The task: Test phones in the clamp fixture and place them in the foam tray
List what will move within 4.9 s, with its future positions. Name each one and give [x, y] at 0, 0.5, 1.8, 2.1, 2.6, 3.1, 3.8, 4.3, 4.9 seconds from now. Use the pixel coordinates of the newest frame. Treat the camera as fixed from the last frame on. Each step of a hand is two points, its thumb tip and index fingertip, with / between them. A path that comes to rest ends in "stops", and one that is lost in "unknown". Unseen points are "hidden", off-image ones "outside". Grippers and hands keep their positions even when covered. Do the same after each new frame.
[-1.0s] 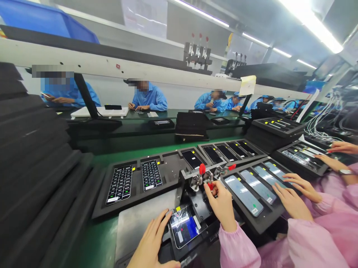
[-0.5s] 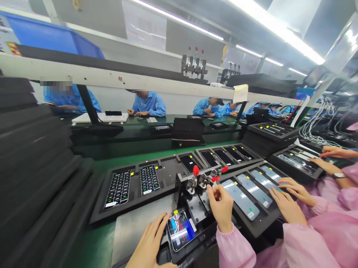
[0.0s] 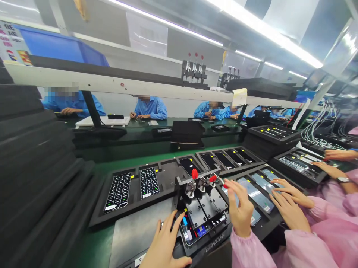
smartphone in black holder: [193, 226] [193, 227] [192, 227] [193, 227] [193, 228] [193, 230] outside outside outside
red-handled toggle clamp lever: [226, 185] [215, 188] [215, 188] [215, 188] [215, 188] [216, 189] [225, 177] stops
left hand: [187, 261]/[184, 213] [187, 266]/[182, 209] outside/[185, 210] [192, 267]/[186, 210] [190, 267]/[188, 210] [189, 264]/[188, 212] outside/[125, 233] [69, 254]/[94, 236] [67, 260]/[90, 241]
right hand: [227, 191]/[224, 183] [216, 194]/[219, 183] [217, 189]/[213, 193] [217, 188]/[213, 193] [217, 188]/[213, 194] [217, 189]/[213, 196] outside/[149, 260] [161, 243]/[155, 229] [162, 248]/[149, 224]

